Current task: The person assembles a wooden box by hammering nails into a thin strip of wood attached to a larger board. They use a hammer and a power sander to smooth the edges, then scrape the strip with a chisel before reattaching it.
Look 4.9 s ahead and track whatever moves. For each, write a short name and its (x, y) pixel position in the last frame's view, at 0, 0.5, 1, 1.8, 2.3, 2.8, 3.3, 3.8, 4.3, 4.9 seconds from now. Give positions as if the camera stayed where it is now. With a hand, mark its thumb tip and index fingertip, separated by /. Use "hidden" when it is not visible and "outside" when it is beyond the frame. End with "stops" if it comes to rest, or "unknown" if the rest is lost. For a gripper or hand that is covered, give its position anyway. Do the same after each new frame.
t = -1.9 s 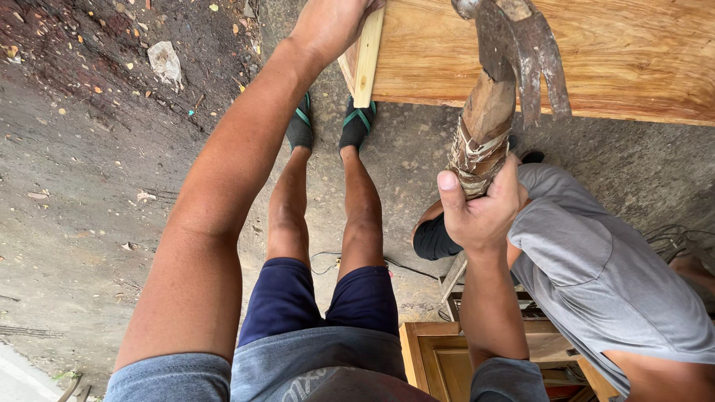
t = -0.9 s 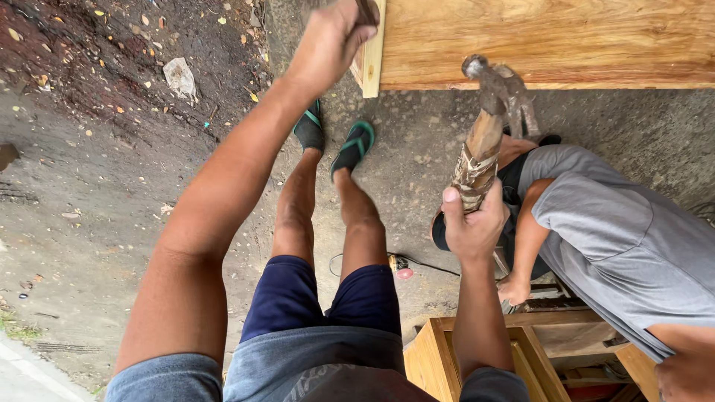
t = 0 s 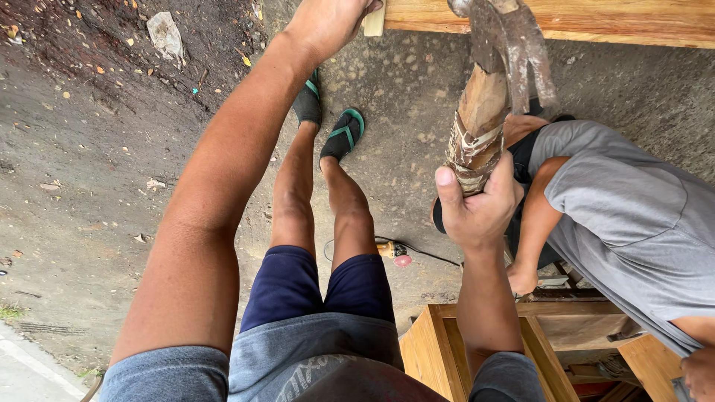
claw hammer with wrapped wooden handle: (483, 103) (504, 104) (470, 158) (369, 263) (336, 293) (346, 271) (368, 159) (332, 122) stops
thin dark metal chisel: hidden hidden hidden (146, 281) (86, 301) (80, 236) (263, 79) (320, 2) stops
thin pale wooden strip: (370, 12) (369, 14) (362, 30) (362, 30) (362, 30) (362, 30) (362, 30) outside (353, 18) (342, 16)
right hand: (439, 171)/(469, 158) (441, 171)/(476, 138) (436, 206)/(450, 199) (358, 271)/(370, 283) (323, 299)/(345, 304) (336, 286)/(335, 284) (357, 181)/(350, 172) (329, 146)/(325, 133) (327, 147)/(324, 140) (323, 149)/(321, 141)

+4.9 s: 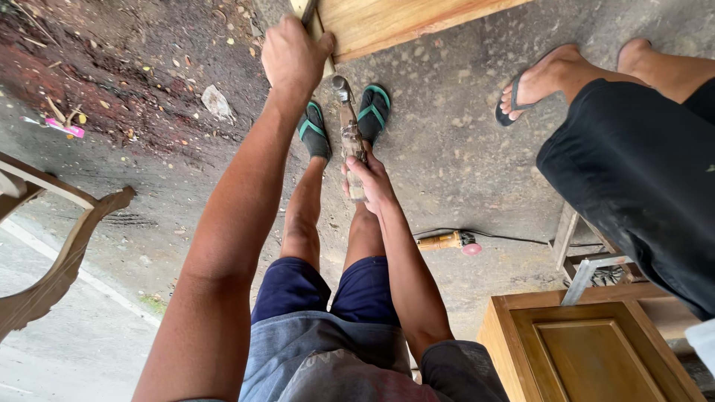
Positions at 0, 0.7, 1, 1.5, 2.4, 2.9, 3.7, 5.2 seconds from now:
claw hammer with wrapped wooden handle: (351, 134) (375, 134) (391, 4) outside outside outside outside hidden
thin dark metal chisel: (308, 13) (293, 7) outside outside outside outside outside hidden
thin pale wooden strip: (314, 27) outside outside outside outside outside outside outside
left hand: (332, 41)/(302, 40) (322, 37)/(285, 33) (307, 19)/(272, 11) outside outside outside outside (320, 246)/(332, 226)
right hand: (350, 161)/(348, 152) (375, 177)/(380, 148) (446, 106)/(459, 44) outside outside outside outside (407, 232)/(421, 242)

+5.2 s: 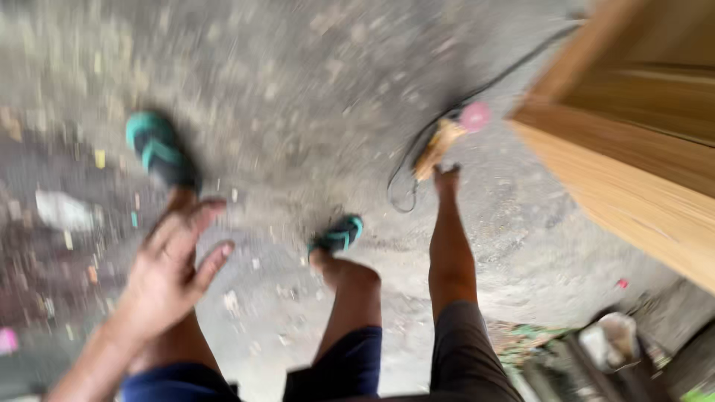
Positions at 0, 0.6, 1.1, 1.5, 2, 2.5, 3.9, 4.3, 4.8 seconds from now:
yellow angle grinder with sanding disc: (442, 140) (337, 279) outside outside outside hidden outside outside outside
left hand: (225, 252)/(215, 213) (240, 349)/(216, 303) outside outside outside outside (85, 253)/(77, 197) outside outside
right hand: (429, 171)/(459, 170) (353, 303)/(364, 263) (25, 330)/outside outside outside outside outside outside outside

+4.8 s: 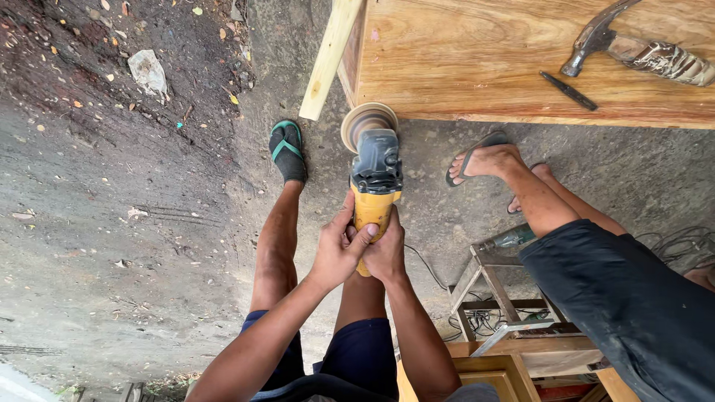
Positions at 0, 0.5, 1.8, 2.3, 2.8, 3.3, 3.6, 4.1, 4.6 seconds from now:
yellow angle grinder with sanding disc: (374, 195) (375, 197) (403, 202) (381, 196) (394, 194) (384, 189) (393, 193) (409, 196) (415, 194)
left hand: (373, 231)/(349, 193) (377, 230)/(353, 191) (395, 235)/(375, 191) (381, 229)/(359, 189) (389, 228)/(365, 187) (386, 227)/(364, 186) (392, 230)/(371, 190) (401, 231)/(380, 191) (408, 226)/(389, 183)
right hand: (346, 228)/(369, 201) (348, 226)/(370, 199) (367, 227)/(387, 198) (355, 224)/(375, 198) (362, 222)/(379, 198) (358, 224)/(380, 200) (365, 227)/(386, 202) (377, 224)/(397, 204) (380, 220)/(400, 197)

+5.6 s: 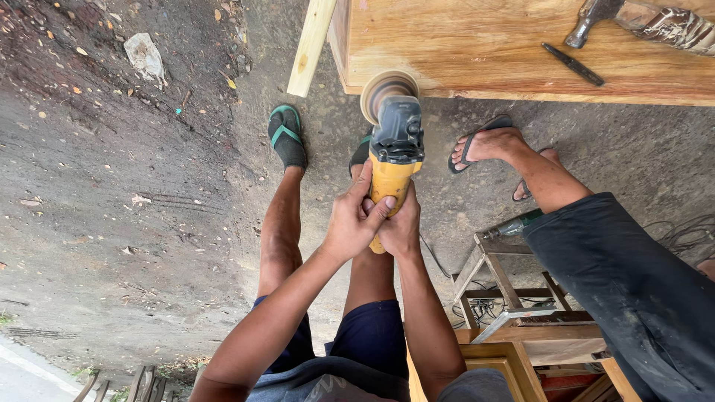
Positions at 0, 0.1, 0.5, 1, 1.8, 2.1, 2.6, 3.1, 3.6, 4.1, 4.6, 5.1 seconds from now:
yellow angle grinder with sanding disc: (392, 168) (384, 165) (418, 168) (408, 162) (456, 203) (438, 253) (380, 304) (400, 303) (407, 299) (390, 300) stops
thin pale wooden strip: (313, 42) (313, 42) (313, 42) (313, 42) (313, 42) (313, 42) (313, 42) (313, 42) (313, 42) (313, 42) (313, 42) (400, 45)
left hand: (389, 202)/(365, 163) (384, 201)/(360, 161) (415, 204)/(393, 161) (410, 198)/(386, 157) (419, 296)/(424, 257) (392, 331)/(400, 286) (333, 372)/(342, 340) (353, 328)/(361, 299) (351, 320)/(362, 293) (354, 327)/(358, 301) (354, 233)/(336, 210) (374, 185)/(354, 174)
right hand: (362, 200)/(383, 176) (357, 200)/(380, 175) (386, 200)/(407, 176) (381, 199)/(403, 174) (424, 241)/(435, 220) (411, 277)/(425, 256) (386, 368)/(385, 325) (391, 302)/(397, 305) (393, 292)/(406, 310) (379, 323)/(401, 341) (413, 305)/(447, 294) (498, 191)/(524, 167)

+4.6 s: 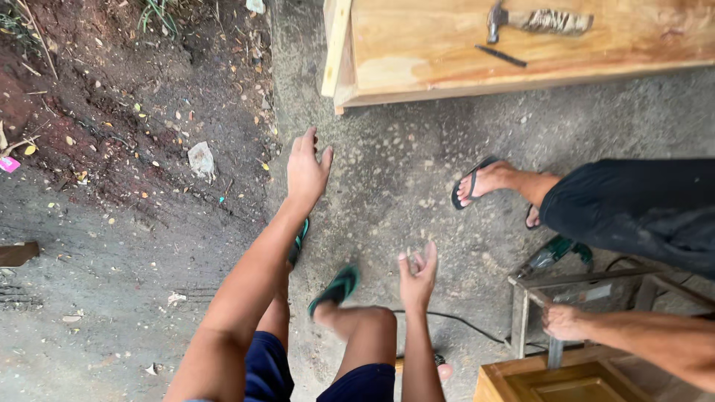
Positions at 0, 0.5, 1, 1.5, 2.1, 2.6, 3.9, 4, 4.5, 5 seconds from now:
thin pale wooden strip: (336, 42) (340, 11) outside outside outside outside outside outside (354, 2) outside
left hand: (329, 151)/(313, 131) (337, 107)/(322, 99) (356, 100)/(339, 101) (357, 96)/(342, 92) (351, 81)/(337, 78) (349, 86)/(341, 86) (355, 18)/(330, 25) (357, 17)/(333, 25) (364, 19)/(344, 26) (366, 16)/(350, 24)
right hand: (403, 257)/(434, 246) (414, 78)/(427, 62) (334, 6)/outside (334, 6)/outside (354, 4)/outside (346, 53)/(354, 42) (344, 60)/(352, 48) (348, 59)/(357, 41) (393, 25)/(414, 5) (398, 22)/(418, 10)

